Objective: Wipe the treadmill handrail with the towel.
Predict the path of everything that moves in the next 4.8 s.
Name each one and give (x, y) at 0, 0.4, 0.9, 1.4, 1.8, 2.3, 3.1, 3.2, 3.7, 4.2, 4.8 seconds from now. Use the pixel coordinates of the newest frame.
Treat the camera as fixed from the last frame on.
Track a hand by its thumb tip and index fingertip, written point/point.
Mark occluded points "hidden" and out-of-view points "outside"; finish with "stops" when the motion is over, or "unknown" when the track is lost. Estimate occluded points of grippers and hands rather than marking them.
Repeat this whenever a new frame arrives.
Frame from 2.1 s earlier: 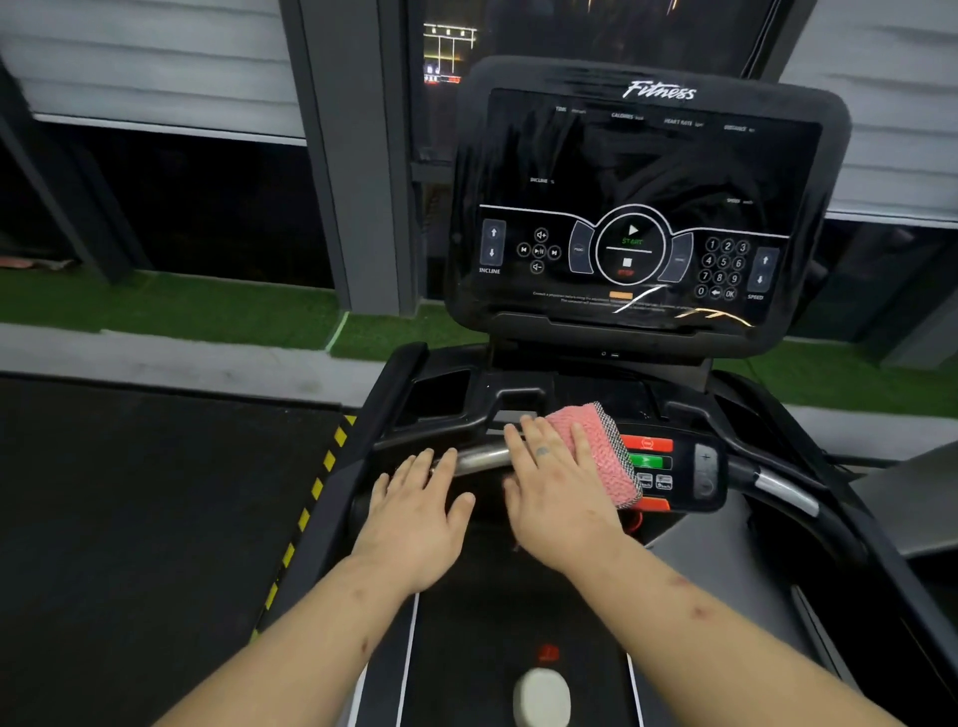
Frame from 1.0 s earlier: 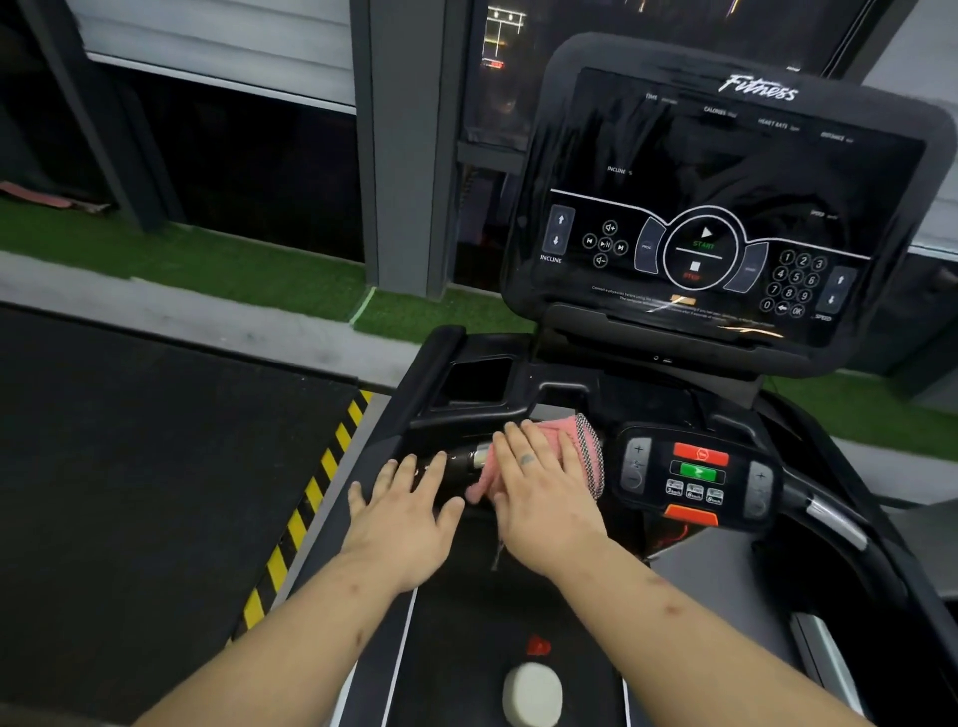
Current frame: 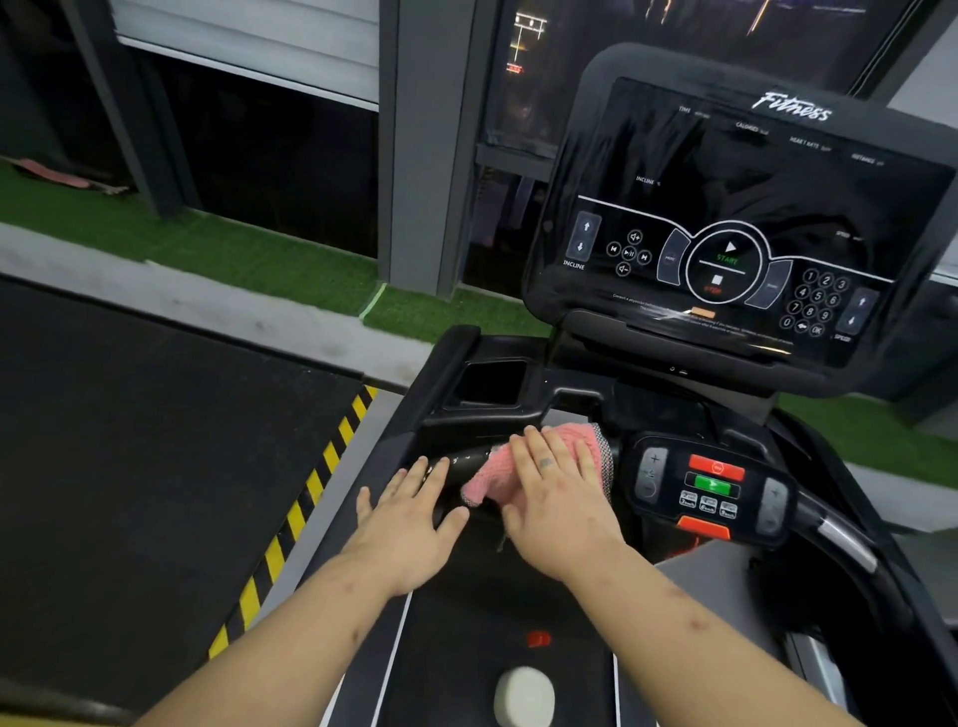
pink towel: (551, 457) (561, 455) (535, 460) (555, 453) (510, 463) (535, 464) (507, 468) (520, 465) (474, 472) (497, 470) (468, 472)
left hand: (460, 501)/(442, 450) (460, 502)/(441, 453) (460, 498)/(443, 452) (457, 498)/(441, 452) (443, 502)/(431, 457) (412, 512)/(395, 466) (412, 511)/(393, 472) (412, 511)/(394, 473) (410, 508)/(387, 467) stops
right hand: (506, 492)/(517, 423) (503, 492)/(534, 420) (487, 489)/(495, 421) (515, 489)/(529, 419) (459, 501)/(461, 428) (491, 497)/(493, 422) (478, 503)/(467, 429) (491, 499)/(481, 426) (435, 529)/(416, 450) (487, 511)/(459, 438) (428, 530)/(405, 457)

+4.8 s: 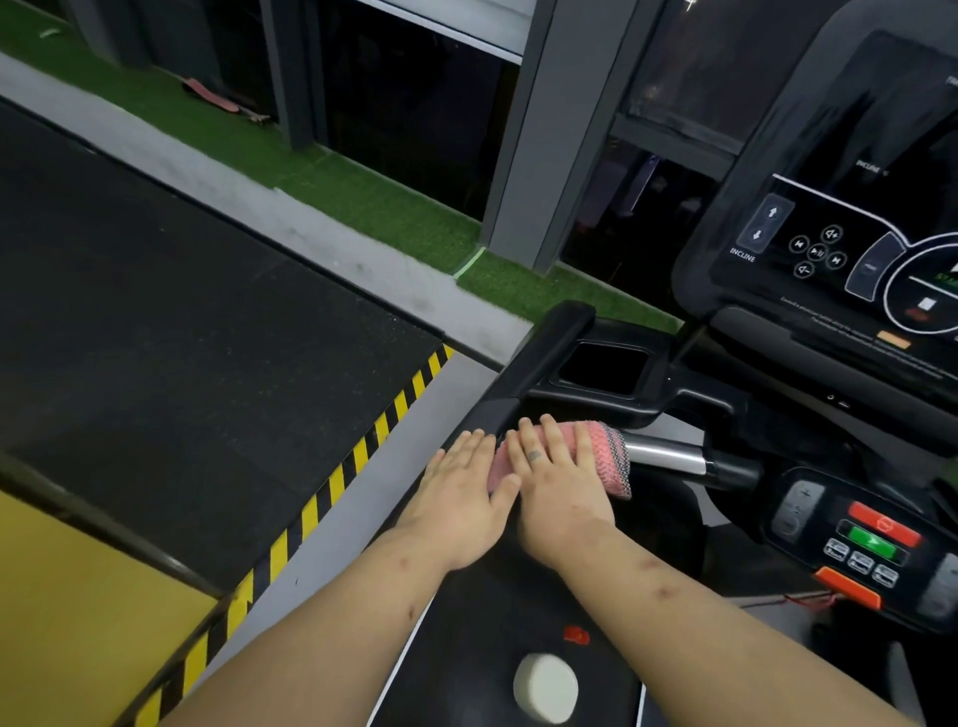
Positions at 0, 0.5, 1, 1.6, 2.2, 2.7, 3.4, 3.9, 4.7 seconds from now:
pink towel: (575, 454) (615, 461) (584, 453) (615, 457) (569, 452) (659, 465) (579, 454) (628, 460) (581, 453)
right hand: (521, 501)/(512, 422) (612, 517)/(580, 445) (539, 506)/(523, 429) (561, 491)/(572, 425) (495, 487)/(507, 427) (603, 496)/(620, 426) (506, 511)/(510, 440) (569, 502)/(579, 431) (502, 477)/(520, 419)

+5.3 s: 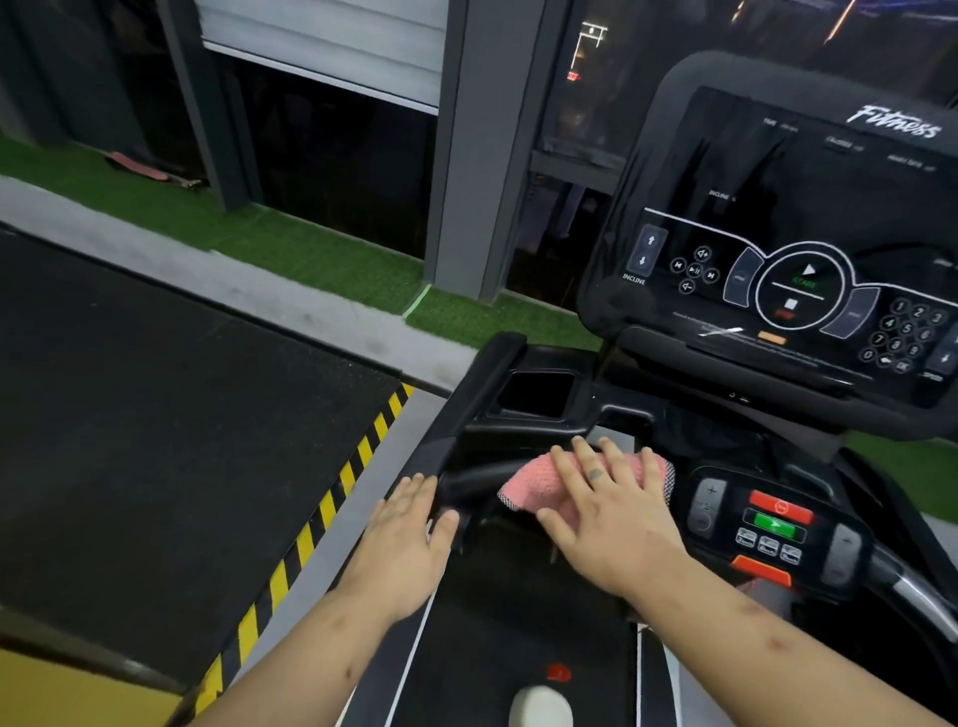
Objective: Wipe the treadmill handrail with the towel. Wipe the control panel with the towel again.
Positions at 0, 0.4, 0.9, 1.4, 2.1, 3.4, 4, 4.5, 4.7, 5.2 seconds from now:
pink towel: (581, 481) (549, 479) (516, 484) (565, 453) (568, 413) (575, 406) (586, 400) (615, 398) (603, 409) (553, 419)
left hand: (446, 505)/(430, 469) (453, 506)/(436, 467) (475, 483)/(459, 448) (569, 453)/(572, 422) (568, 358)/(555, 390) (619, 428)/(606, 394) (617, 413)/(602, 387) (670, 422)/(660, 391) (633, 413)/(623, 392) (568, 424)/(553, 406)
right hand: (542, 501)/(558, 438) (483, 510)/(497, 444) (516, 510)/(502, 445) (574, 431)/(558, 435) (626, 388)/(633, 339) (640, 397)/(645, 330) (692, 397)/(660, 327) (680, 393)/(659, 327) (686, 400)/(659, 329) (631, 389)/(636, 315)

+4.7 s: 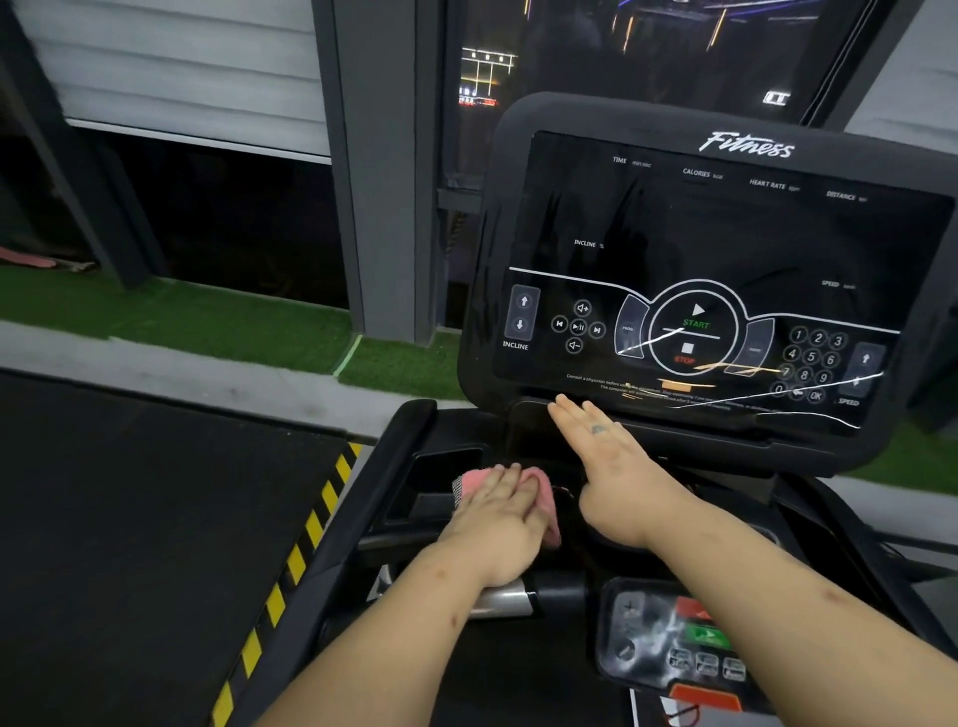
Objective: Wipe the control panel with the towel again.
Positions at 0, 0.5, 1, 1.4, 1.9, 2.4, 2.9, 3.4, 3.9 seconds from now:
pink towel: (512, 496) (454, 522) (454, 530) (357, 551) (380, 504) (385, 484) (405, 449) (364, 508) (387, 480)
left hand: (542, 501)/(534, 468) (467, 531)/(457, 500) (478, 540)/(466, 509) (374, 559)/(357, 524) (403, 514)/(385, 482) (407, 495)/(395, 465) (426, 454)/(418, 434) (382, 527)/(381, 498) (408, 490)/(401, 463)
right hand: (594, 482)/(552, 400) (529, 480)/(523, 390) (513, 484)/(508, 390) (505, 481)/(508, 389) (494, 475)/(506, 386) (442, 469)/(464, 388) (454, 473)/(464, 391) (455, 468)/(467, 386) (461, 473)/(468, 392)

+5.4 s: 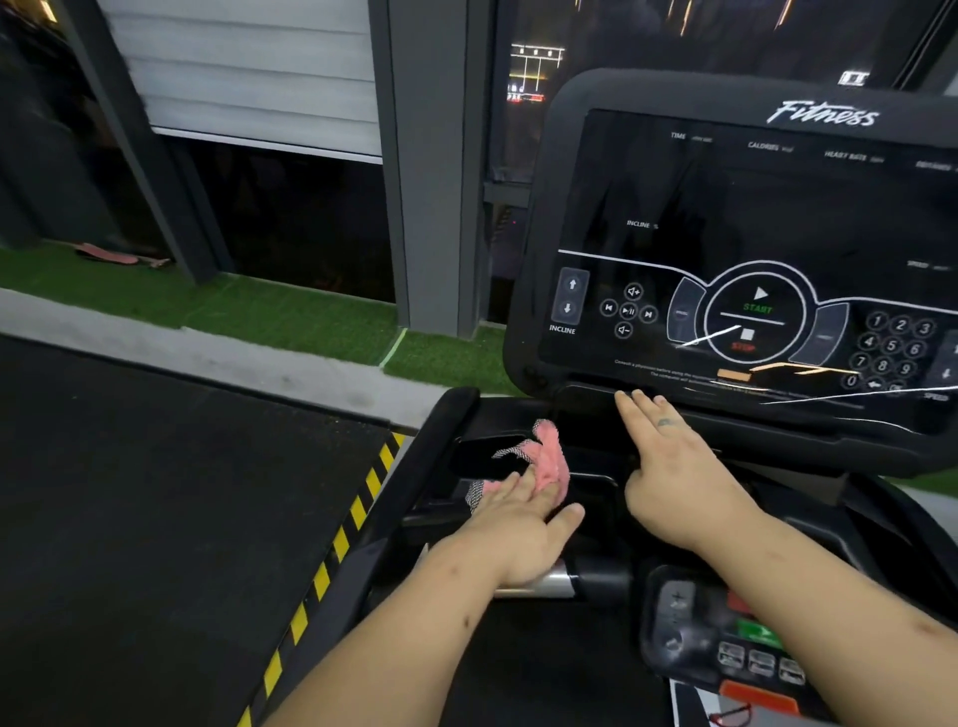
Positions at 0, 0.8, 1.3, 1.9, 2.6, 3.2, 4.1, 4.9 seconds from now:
pink towel: (533, 466) (540, 449) (530, 430) (487, 419) (573, 443) (647, 468) (658, 473) (659, 381)
left hand: (575, 506)/(555, 471) (575, 498)/(560, 455) (561, 462)/(534, 427) (508, 443)/(481, 415) (600, 478)/(603, 438) (681, 493)/(665, 470) (693, 491)/(658, 491) (639, 397)/(666, 379)
right hand: (643, 472)/(624, 388) (562, 454)/(587, 380) (564, 455)/(588, 376) (558, 456)/(588, 374) (606, 472)/(623, 406) (785, 506)/(783, 479) (857, 667)/(849, 561) (841, 484)/(868, 422)

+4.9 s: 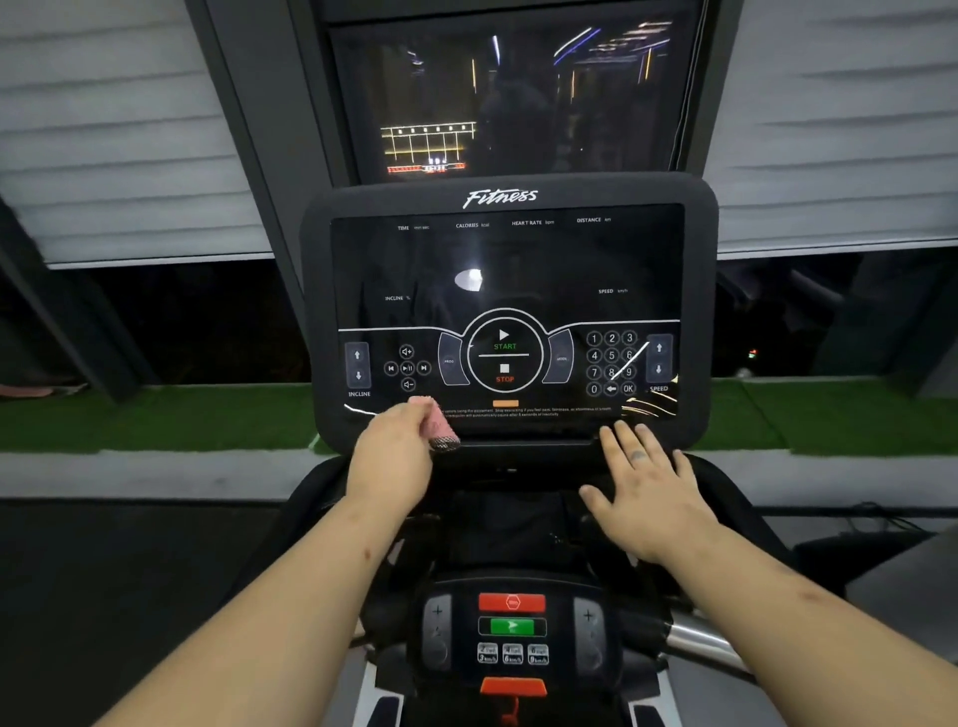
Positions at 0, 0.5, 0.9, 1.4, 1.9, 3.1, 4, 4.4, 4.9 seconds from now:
pink towel: (430, 423) (553, 430) (492, 431) (447, 433) (453, 433) (532, 433) (634, 421) (611, 426) (489, 232)
left hand: (413, 440)/(438, 420) (544, 454)/(556, 426) (467, 456)/(487, 424) (431, 448)/(445, 427) (428, 459)/(451, 421) (515, 467)/(524, 436) (624, 453)/(637, 429) (592, 452)/(604, 432) (469, 258)/(478, 218)
right hand: (586, 478)/(609, 421) (593, 494)/(608, 420) (596, 496)/(607, 419) (585, 497)/(607, 420) (581, 493)/(606, 420) (623, 491)/(627, 418) (665, 496)/(645, 421) (651, 481)/(638, 424) (568, 272)/(582, 211)

